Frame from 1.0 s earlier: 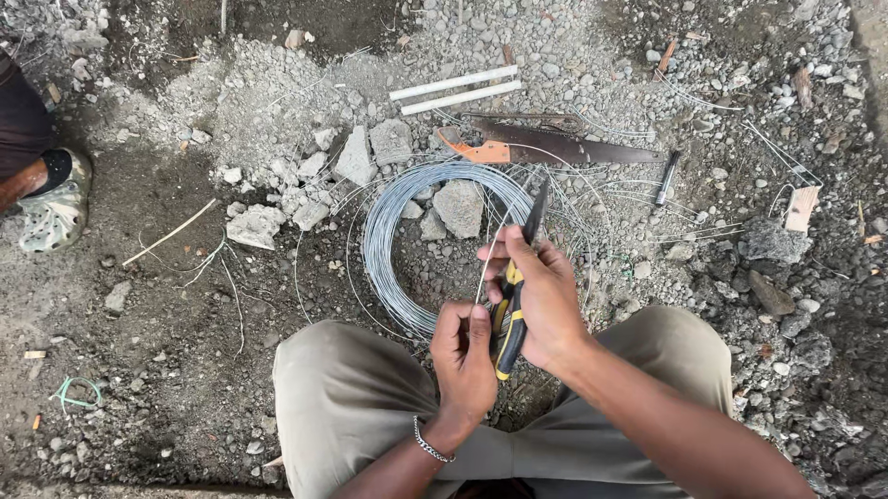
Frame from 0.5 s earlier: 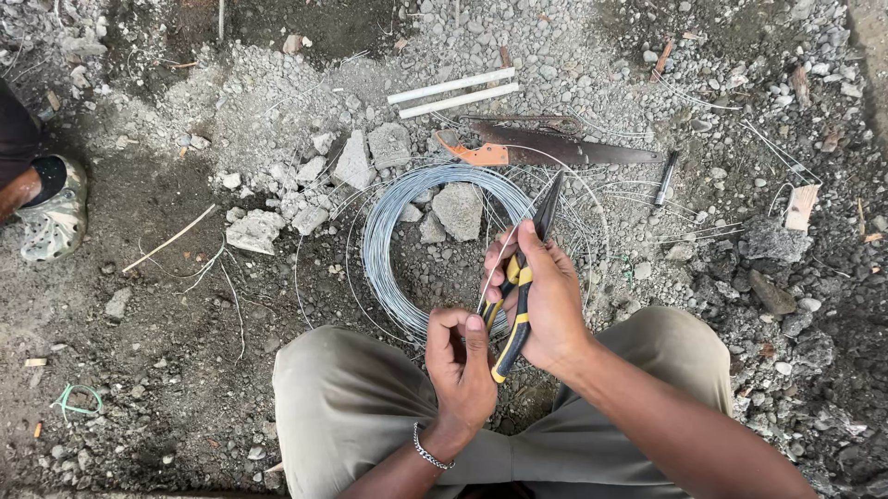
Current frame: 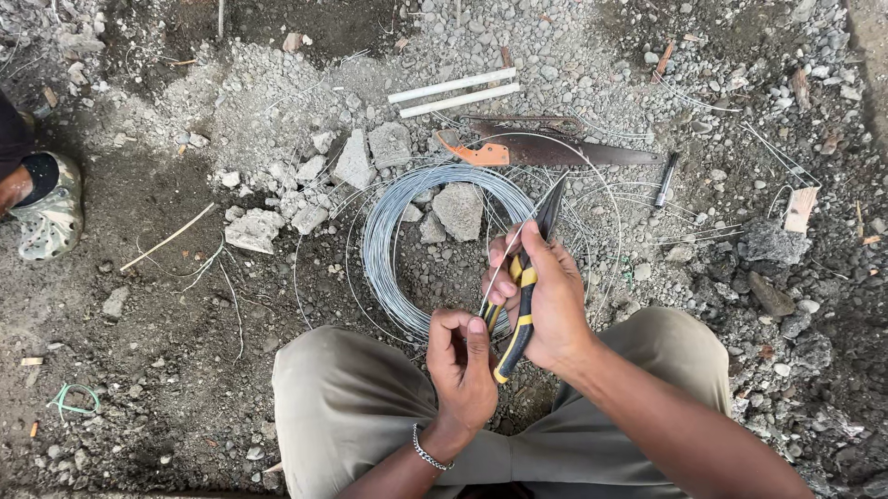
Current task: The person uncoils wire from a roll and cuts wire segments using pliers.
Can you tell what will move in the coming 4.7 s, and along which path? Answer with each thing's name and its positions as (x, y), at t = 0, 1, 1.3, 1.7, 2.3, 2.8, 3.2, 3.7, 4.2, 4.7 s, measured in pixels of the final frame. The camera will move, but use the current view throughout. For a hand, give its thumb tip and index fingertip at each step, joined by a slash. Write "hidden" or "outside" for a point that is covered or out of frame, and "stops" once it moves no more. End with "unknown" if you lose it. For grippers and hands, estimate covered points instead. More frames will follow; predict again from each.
yellow and black long-nose pliers: (526, 268) (540, 254) (593, 224) (578, 230) (538, 296) (484, 374) (602, 252) (678, 212) (544, 243) (525, 235)
thin silver wire strand: (501, 263) (511, 261) (549, 274) (527, 266) (443, 283) (264, 191) (514, 248) (469, 173) (437, 160) (443, 164)
left hand: (477, 323)/(476, 331) (483, 317)/(483, 322) (508, 336)/(527, 346) (493, 337)/(513, 341) (424, 299)/(433, 298) (234, 144)/(248, 171) (341, 157)/(343, 161) (449, 207)/(469, 200) (430, 181)/(452, 175) (443, 189)/(457, 182)
right hand: (534, 226)/(513, 249) (548, 210)/(531, 228) (602, 173)/(587, 190) (569, 200)/(549, 205) (503, 310)/(486, 251) (449, 381)/(424, 355) (564, 245)/(557, 245) (736, 168)/(710, 168) (536, 302)/(526, 246) (528, 289)/(526, 263)

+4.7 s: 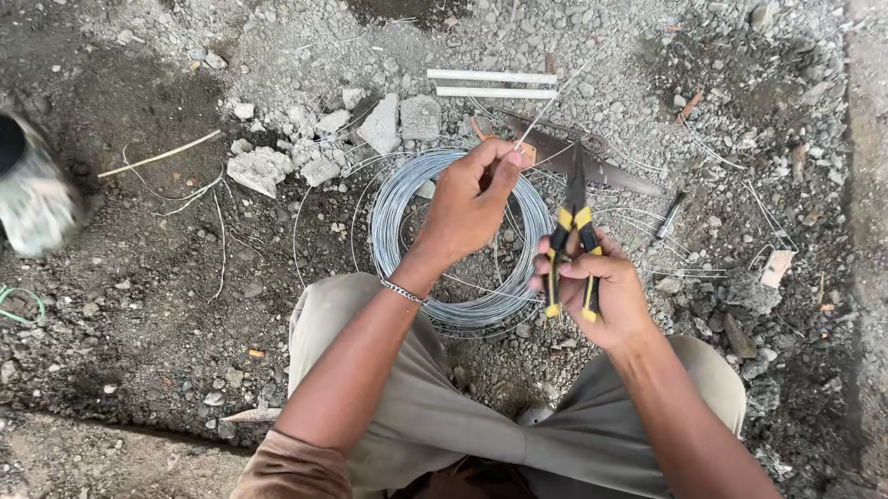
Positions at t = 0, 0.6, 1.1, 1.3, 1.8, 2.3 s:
yellow and black long-nose pliers: (574, 225) (565, 222) (562, 227) (566, 229) (563, 223) (548, 218)
thin silver wire strand: (524, 137) (527, 158) (546, 198) (547, 202) (549, 204) (530, 172)
left hand: (520, 160)/(529, 158) (512, 178)/(520, 172) (538, 208)/(539, 213) (541, 216)/(540, 222) (542, 215)/(541, 217) (518, 191)/(514, 190)
right hand: (566, 275)/(569, 251) (564, 272)/(552, 247) (561, 277)/(559, 262) (560, 261)/(557, 234) (559, 246)/(558, 244) (543, 263)/(528, 245)

